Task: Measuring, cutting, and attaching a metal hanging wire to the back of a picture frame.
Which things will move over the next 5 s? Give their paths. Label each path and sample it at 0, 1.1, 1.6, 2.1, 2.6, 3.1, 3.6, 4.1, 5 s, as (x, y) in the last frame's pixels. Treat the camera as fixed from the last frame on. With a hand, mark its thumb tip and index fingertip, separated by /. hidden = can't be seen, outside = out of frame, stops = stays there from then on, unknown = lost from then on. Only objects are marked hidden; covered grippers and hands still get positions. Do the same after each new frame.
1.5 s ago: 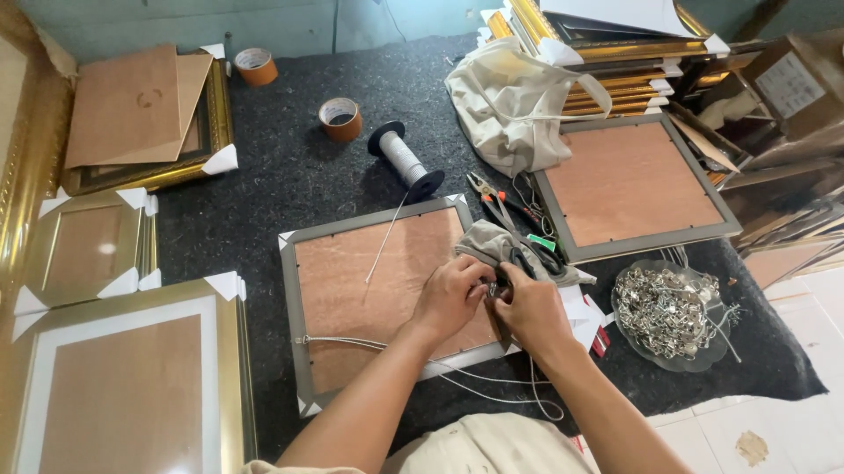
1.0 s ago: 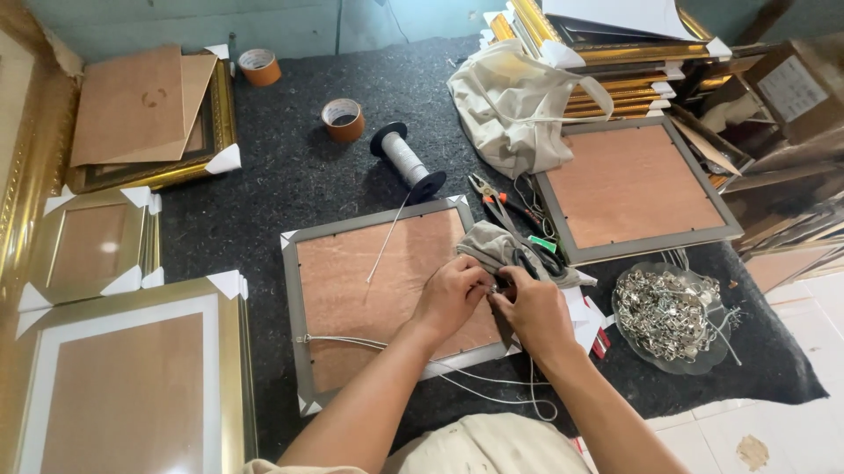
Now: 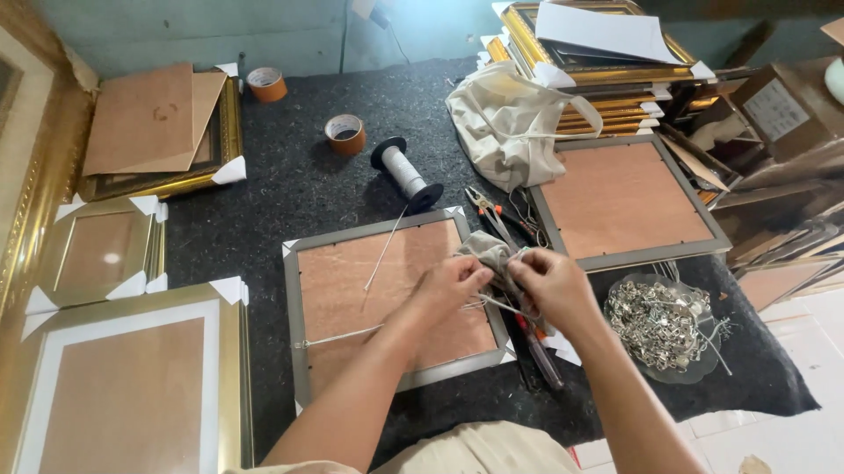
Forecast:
silver hanging wire: (382, 328) (396, 323) (388, 323) (390, 325) (392, 325) (394, 322) (396, 321) (396, 324) (424, 317)
left hand: (489, 275)/(485, 282) (484, 301)/(486, 290) (479, 300)/(484, 287) (480, 294)/(494, 281) (479, 298)/(479, 295) (484, 298)/(483, 291) (484, 284)/(497, 249) (482, 279)/(489, 264) (441, 335)/(416, 294)
right hand: (509, 269)/(512, 277) (490, 313)/(496, 308) (485, 317)/(495, 307) (490, 308)/(500, 299) (491, 306)/(493, 292) (491, 303)/(487, 296) (510, 270)/(510, 271) (493, 310)/(502, 289) (500, 285)/(494, 276)

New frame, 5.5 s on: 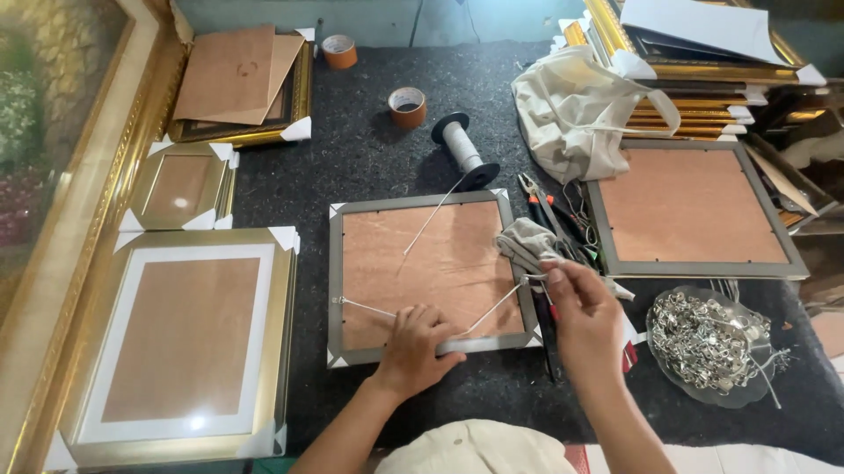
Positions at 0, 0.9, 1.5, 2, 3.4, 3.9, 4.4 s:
silver hanging wire: (472, 328) (468, 310) (466, 306) (467, 308) (470, 278) (396, 298) (470, 269)
left hand: (462, 360)/(463, 335) (455, 322)/(452, 331) (459, 318)/(458, 316) (462, 322)/(459, 318) (475, 290)/(483, 282) (472, 299)/(479, 268) (461, 244)/(483, 246)
right hand: (553, 274)/(543, 267) (450, 353)/(445, 352) (477, 313)/(476, 318) (468, 322)/(476, 308) (512, 363)/(511, 345) (451, 288)/(451, 274) (576, 275)/(574, 261)

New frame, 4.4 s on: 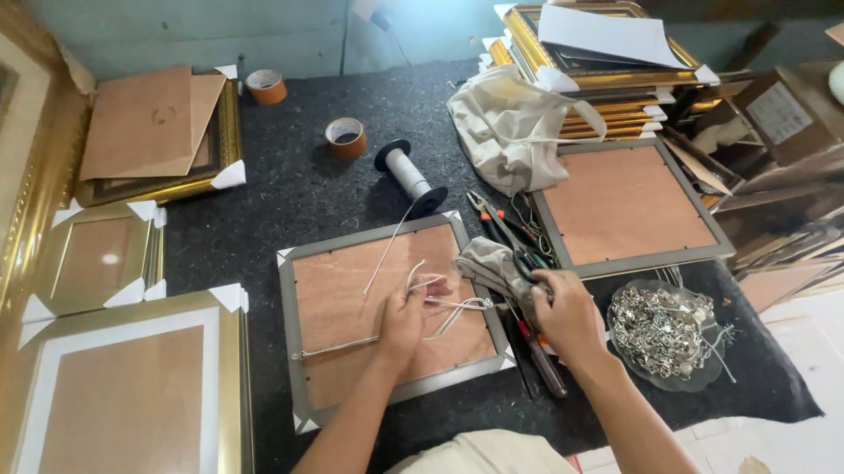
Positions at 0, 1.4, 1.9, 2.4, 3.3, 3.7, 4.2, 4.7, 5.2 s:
silver hanging wire: (433, 303) (417, 316) (419, 317) (424, 317) (388, 337) (373, 339) (398, 332) stops
black-handled scissors: (522, 259) (437, 322) (437, 324) (476, 289) (530, 245) stops
short wire offcuts: hidden hidden hidden (420, 290) (339, 206) stops
grey cloth rag: (494, 267) (494, 267) (494, 267) (494, 267) (494, 267) (494, 267) (531, 253) (524, 267) (508, 249)
left hand: (420, 278)/(442, 277) (423, 295)/(424, 301) (423, 296)/(424, 301) (426, 291)/(426, 291) (476, 308)/(468, 306) (460, 315)/(451, 313) (480, 357)/(475, 339) (511, 356)/(503, 372) (442, 359)/(408, 331)
right hand: (536, 291)/(532, 277) (435, 309)/(435, 358) (435, 310)/(435, 358) (485, 317)/(497, 303) (542, 266)/(542, 261) (540, 320)/(551, 301) (583, 265)/(585, 244) (594, 291)/(588, 277) (513, 277)/(502, 261)

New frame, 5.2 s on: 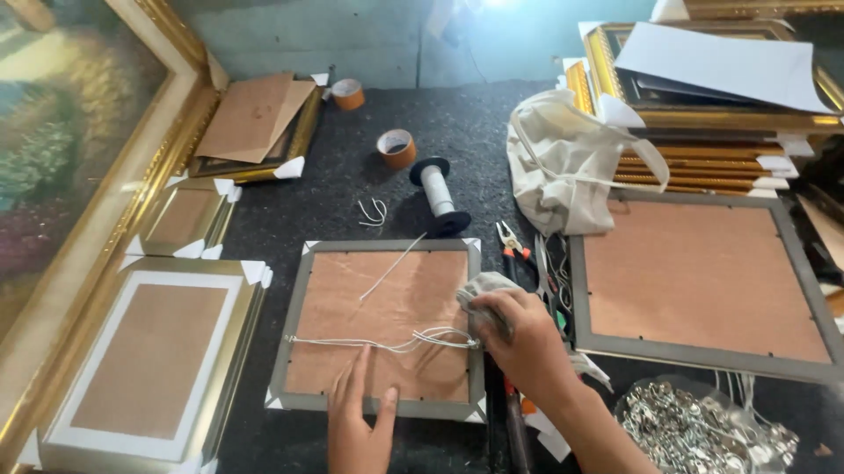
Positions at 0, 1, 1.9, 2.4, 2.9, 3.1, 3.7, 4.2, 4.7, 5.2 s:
black-handled scissors: (543, 283) (543, 283) (543, 283) (543, 283) (543, 283) (543, 283) (543, 283) (543, 283) (543, 298) (550, 305)
orange tape roll: (396, 147) (396, 147) (374, 272) (335, 367) (365, 369) (367, 361) (391, 374) (404, 396) (388, 373) (364, 352)
left hand: (389, 386)/(368, 347) (401, 217)/(403, 201) (334, 262)/(345, 269) (297, 321)/(316, 345) (357, 354)/(355, 344) (351, 314)/(358, 341) (378, 400)/(366, 363) (381, 392)/(379, 377) (369, 368)/(394, 325) (337, 340)/(367, 303)
right hand: (482, 324)/(474, 304) (448, 306)/(456, 291) (439, 309)/(454, 286) (337, 353)/(317, 316) (368, 364)/(368, 340) (373, 361)/(374, 346) (400, 372)/(402, 383) (426, 357)/(424, 357) (520, 333)/(535, 319) (514, 321)/(529, 316)

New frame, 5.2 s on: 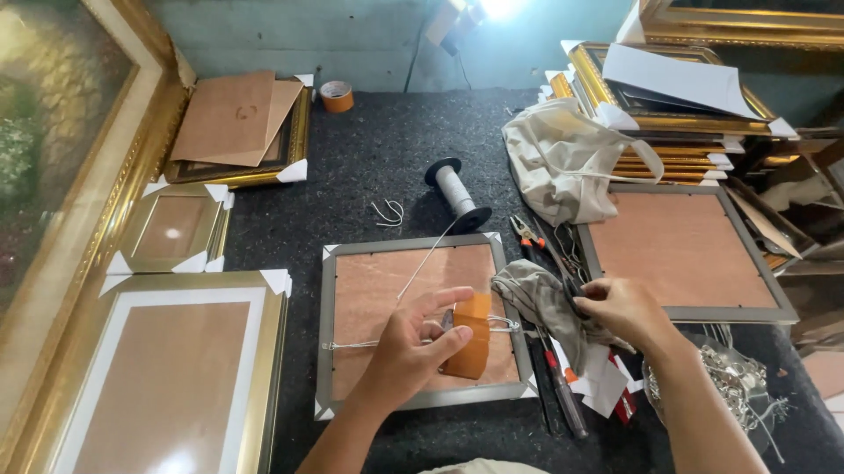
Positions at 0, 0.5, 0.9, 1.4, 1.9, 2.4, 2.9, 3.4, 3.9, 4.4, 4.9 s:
black-handled scissors: (572, 287) (560, 352) (539, 353) (535, 355) (536, 356) (534, 358) (532, 359) (528, 359) (531, 358) (585, 318) (575, 305)
orange tape roll: (463, 342) (461, 354) (467, 369) (466, 368) (466, 369) (462, 371) (462, 369) (452, 371) (447, 393) (467, 371) (489, 389)
small strip of orange tape: hidden hidden hidden hidden hidden hidden hidden hidden (491, 333) (476, 275) (512, 299)
left hand: (467, 329)/(475, 293) (468, 334)/(480, 302) (477, 351)/(491, 318) (474, 352)/(489, 316) (475, 352)/(489, 318) (473, 355)/(488, 320) (471, 357)/(485, 313) (468, 360)/(486, 341) (461, 376)/(497, 331) (481, 347)/(473, 275) (496, 376)/(505, 295)
right hand: (575, 300)/(579, 296) (571, 394)/(577, 371) (551, 400)/(572, 372) (548, 395)/(590, 364) (549, 395)/(584, 370) (549, 399)/(579, 378) (549, 398)/(585, 372) (544, 400)/(583, 370) (550, 403)/(573, 381) (577, 336)/(587, 317) (535, 291)/(507, 298)

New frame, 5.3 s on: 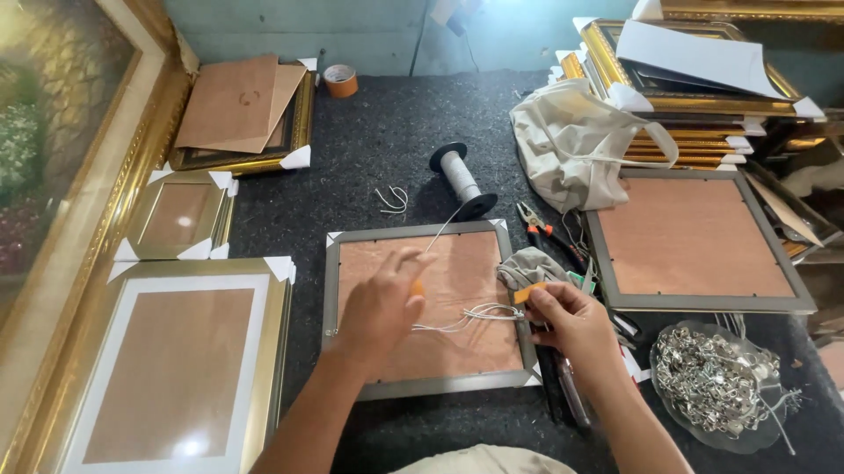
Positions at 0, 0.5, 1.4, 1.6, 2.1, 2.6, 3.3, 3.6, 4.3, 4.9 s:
silver hanging wire: (435, 328) (409, 329) (453, 318) (398, 323) (398, 324) (394, 327) (391, 329) (387, 329) (392, 327) (392, 322)
orange tape roll: (413, 286) (377, 274) stops
small strip of orange tape: (529, 292) (510, 292) (485, 310) stops
left hand: (411, 298)/(431, 256) (486, 325)/(480, 322) (476, 324)/(475, 315) (477, 313)/(474, 309) (473, 311)/(465, 318) (472, 308)/(468, 320) (471, 308)/(468, 326) (468, 308)/(467, 325) (470, 319)/(468, 316) (471, 319)/(469, 312)
right hand: (536, 291)/(528, 297) (509, 291)/(506, 291) (491, 308)/(495, 303) (487, 314)/(492, 306) (487, 319)/(487, 305) (480, 322)/(479, 297) (475, 325)/(468, 294) (477, 323)/(469, 293) (482, 312)/(479, 281) (483, 316)/(481, 289)

